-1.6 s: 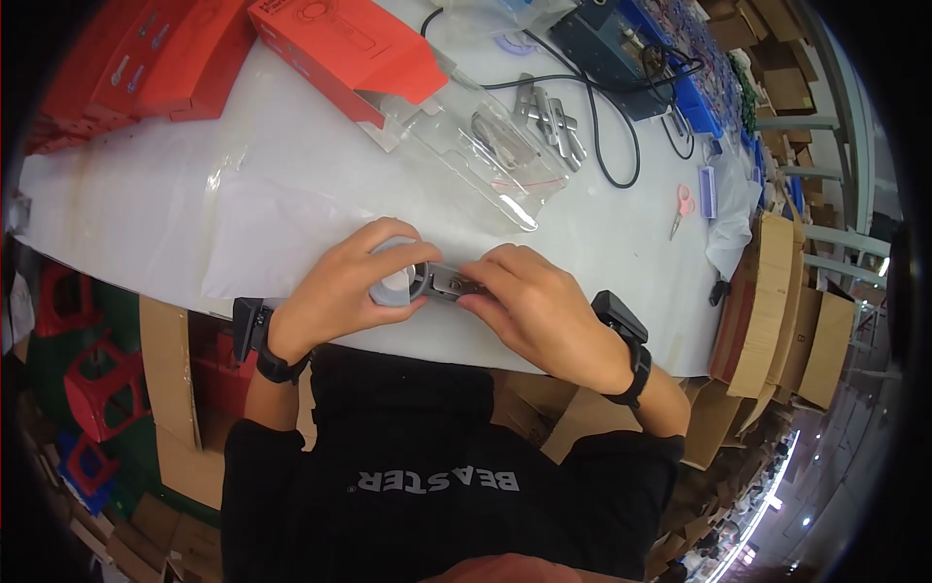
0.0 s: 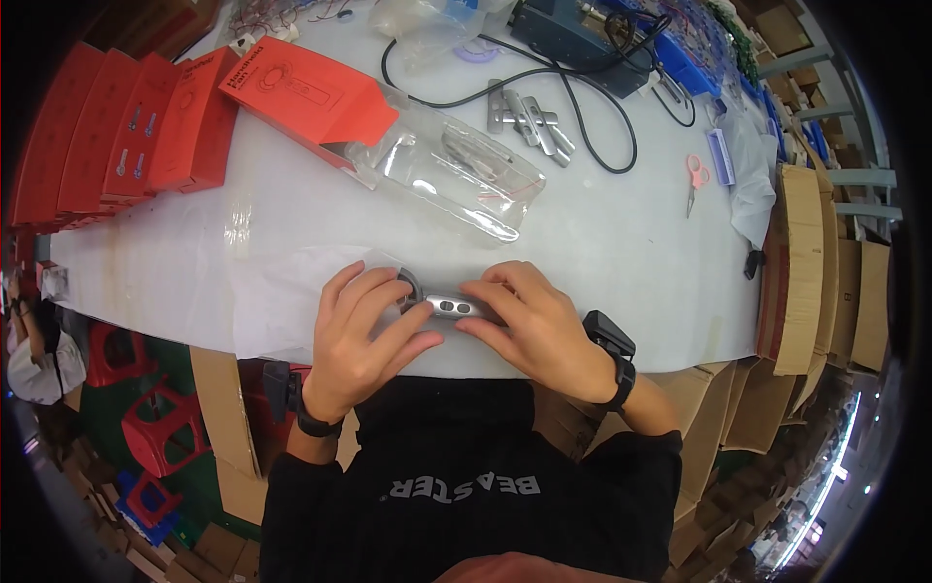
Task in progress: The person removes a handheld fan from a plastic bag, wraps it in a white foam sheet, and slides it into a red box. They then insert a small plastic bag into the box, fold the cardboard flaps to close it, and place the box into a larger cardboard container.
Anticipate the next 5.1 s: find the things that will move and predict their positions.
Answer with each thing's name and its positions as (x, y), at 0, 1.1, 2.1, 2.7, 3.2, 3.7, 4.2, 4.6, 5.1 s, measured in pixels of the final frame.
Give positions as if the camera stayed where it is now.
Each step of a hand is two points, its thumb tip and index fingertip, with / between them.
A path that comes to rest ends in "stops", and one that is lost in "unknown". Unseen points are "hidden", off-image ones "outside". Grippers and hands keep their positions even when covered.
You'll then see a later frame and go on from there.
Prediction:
grey handheld fan: (433, 305) (436, 302) (437, 302) (460, 302) (460, 302) (448, 303) (437, 300) stops
silver button cover plate: hidden hidden hidden hidden hidden (550, 156) (458, 301) stops
left hand: (418, 326)/(423, 307) (431, 328)/(427, 281) (381, 325)/(398, 254) (403, 282)/(422, 166) (414, 315)/(422, 254) (425, 317)/(413, 284) (435, 320)/(415, 268) (434, 319)/(417, 266) (428, 316)/(419, 268)
right hand: (470, 327)/(468, 292) (500, 322)/(506, 296) (755, 234)/(759, 220) (545, 160)/(554, 146) (544, 155)/(551, 142) (574, 154)/(575, 150) (493, 310)/(484, 290) (486, 312)/(478, 299) (485, 311)/(477, 299)

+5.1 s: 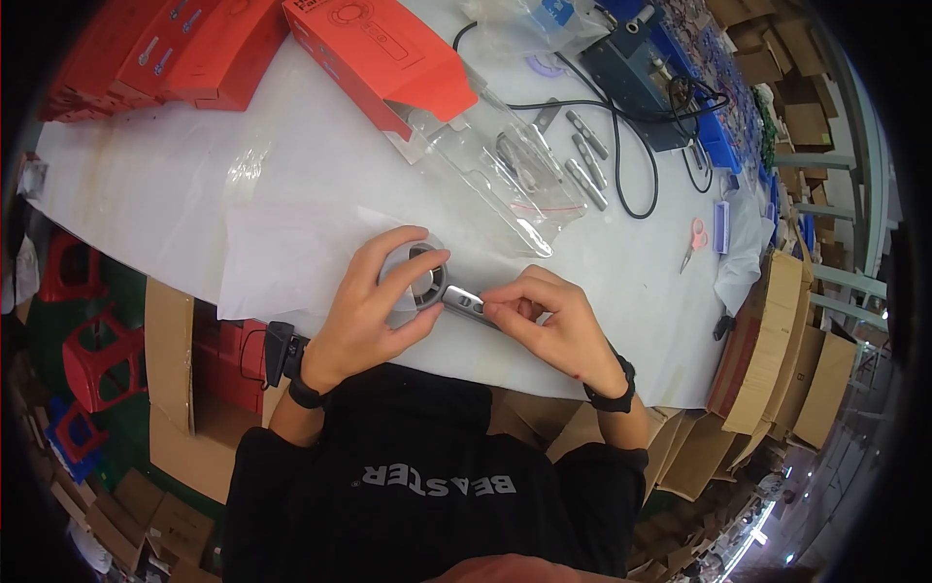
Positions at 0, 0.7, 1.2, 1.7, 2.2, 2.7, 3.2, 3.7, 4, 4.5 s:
grey handheld fan: (451, 294) (457, 301) (457, 304) (462, 304) (459, 298) (456, 297) (442, 303) (443, 306) (443, 314) (459, 295)
silver button cover plate: (466, 302) (465, 305) (466, 309) (468, 309) (471, 307) (466, 308) (451, 315) (453, 319) (453, 325) hidden
white translucent wrapping bag: (291, 259) (291, 259) (291, 259) (291, 259) (291, 259) (291, 259) (291, 259) (308, 224) (333, 228) (375, 243)
left hand: (430, 307)/(440, 257) (437, 296)/(449, 274) (439, 321)/(453, 292) (439, 317)/(448, 295) (426, 314)/(444, 293) (428, 312)/(438, 296) (422, 312)/(434, 264) (371, 268)/(377, 236) (388, 283)/(399, 246) (381, 354)/(382, 257)
right hand: (492, 315)/(486, 301) (490, 323)/(481, 300) (475, 332)/(479, 304) (478, 331)/(490, 301) (485, 333)/(500, 309) (494, 339)/(480, 309) (470, 349)/(461, 325) (459, 352)/(474, 314) (467, 354)/(486, 315) (458, 337)/(475, 279)

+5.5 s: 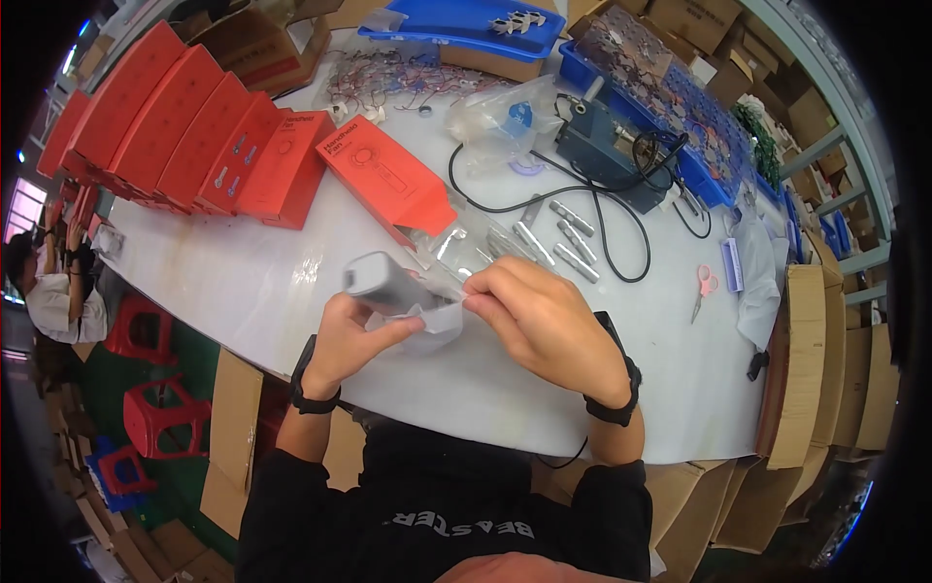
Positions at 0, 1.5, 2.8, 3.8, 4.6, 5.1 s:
grey handheld fan: (390, 289) (518, 313) (513, 220) (517, 255) (528, 257) (494, 260)
white translucent wrapping bag: (425, 318) (508, 327) (505, 211) (502, 248) (517, 249) (486, 255)
left hand: (414, 331)/(407, 279) (512, 342)/(525, 239) (511, 219)/(519, 180) (453, 206)/(466, 189) (431, 250)/(466, 207) (427, 220)/(455, 199)
right hand: (473, 308)/(472, 295) (480, 344)/(483, 332) (552, 223)/(541, 215) (574, 281)/(561, 285) (560, 315)/(579, 285) (558, 298)/(544, 272)

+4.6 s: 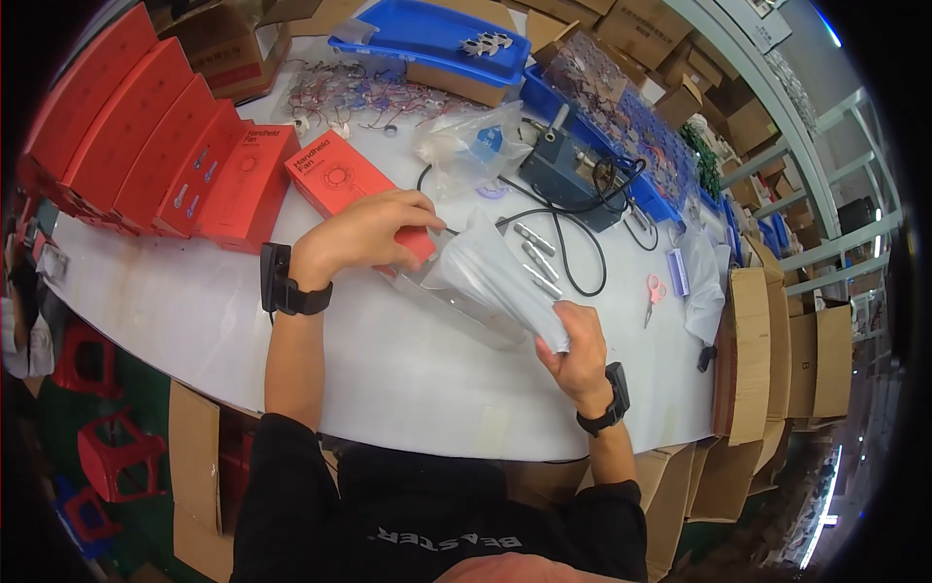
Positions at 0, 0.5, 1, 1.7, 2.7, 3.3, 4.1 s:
grey handheld fan: (502, 280) (469, 283) (463, 283) (458, 268) (422, 281) (426, 292) hidden
white translucent wrapping bag: (498, 274) (465, 280) (460, 278) (455, 262) (424, 278) (431, 288) (408, 123)
clear plastic packaging tray: (466, 306) (466, 306) (458, 297) (445, 277) (412, 284) (421, 298) (410, 202)
red handheld fan box: (347, 189) (348, 188) (353, 187) (345, 204) (339, 201) (361, 225) (378, 225)
left hand: (404, 275)/(438, 231) (406, 246)/(431, 224) (410, 252)/(433, 223) (397, 233)/(406, 209) (370, 236)/(373, 222) (396, 255)/(399, 246) (332, 125)/(374, 140)
right hand: (534, 332)/(554, 304) (530, 316)/(520, 294) (525, 334)/(508, 305) (476, 326)/(493, 296) (437, 336)/(477, 269) (421, 337)/(468, 269) (487, 320)/(583, 190)

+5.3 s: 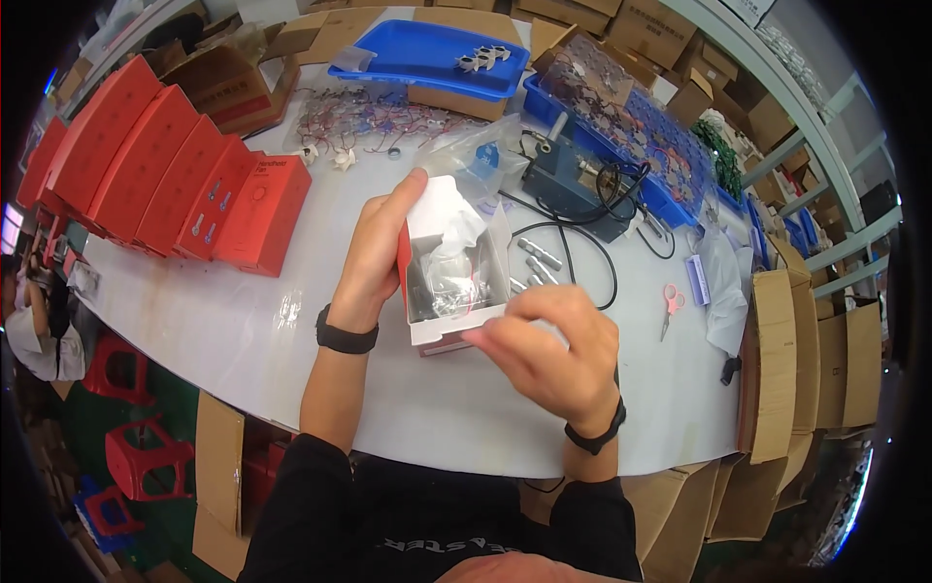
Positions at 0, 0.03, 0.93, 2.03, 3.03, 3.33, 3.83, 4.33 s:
white translucent wrapping bag: (454, 245) (453, 245) (496, 322) (505, 331) (474, 283) (465, 269) (460, 269) (457, 272)
clear plastic packaging tray: (451, 284) (451, 285) (494, 371) (503, 367) (460, 320) (462, 304) (457, 286) (455, 288)
red handheld fan box: (451, 277) (451, 280) (487, 359) (501, 363) (466, 317) (464, 294) (456, 302) (452, 301)
small clear bag with cable: (473, 286) (473, 286) (510, 382) hidden hidden (492, 302) hidden hidden
left hand: (420, 168)/(452, 195) (419, 169)/(451, 197) (493, 246)/(503, 291) (497, 253)/(509, 291) (452, 335)/(461, 237) (438, 305)/(414, 208) (444, 321)/(427, 266) (424, 290)/(401, 237)
right hand: (480, 331)/(499, 311) (479, 334)/(500, 311) (522, 343)/(519, 323) (525, 385)/(531, 332) (484, 310)/(492, 247) (506, 290)/(511, 226) (482, 328)/(501, 244) (481, 298)/(509, 237)

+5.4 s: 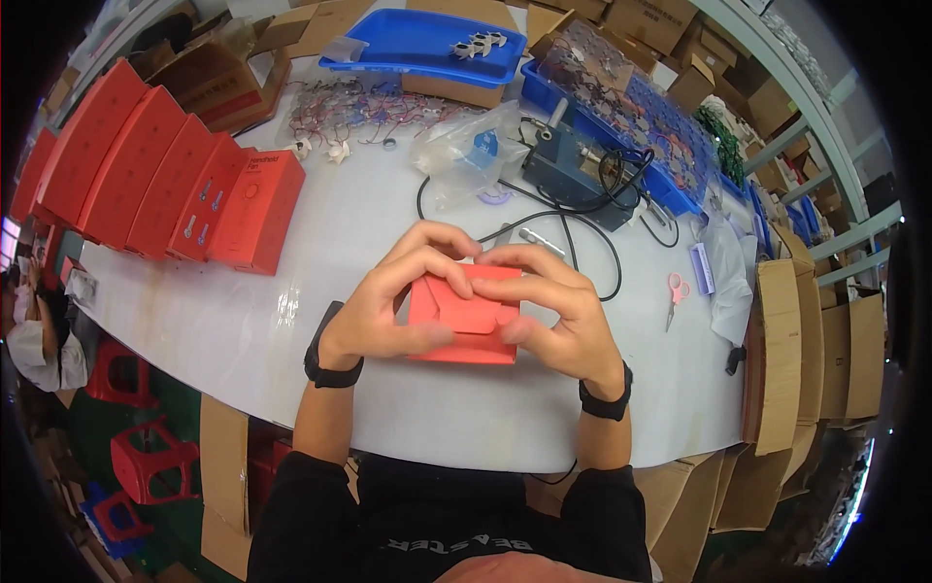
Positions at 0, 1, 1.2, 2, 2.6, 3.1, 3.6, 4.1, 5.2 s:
red handheld fan box: (463, 313) (471, 319) (469, 319) (463, 323) (393, 392) (377, 380) (233, 188) (241, 180) (241, 180)
left hand: (447, 298)/(464, 270) (465, 277)/(469, 260) (466, 281)/(468, 259) (446, 283)/(424, 291) (376, 477)/(366, 406) (378, 446)/(312, 400) (232, 237)/(201, 221) (183, 402)/(172, 396) (387, 422)/(375, 415)
right hand: (489, 318)/(477, 277) (486, 322)/(486, 274) (485, 313)/(485, 269) (474, 385)/(464, 288) (454, 388)/(423, 308) (444, 367)/(424, 305) (442, 314)/(438, 291) (449, 309)/(443, 286) (284, 439)/(287, 388)

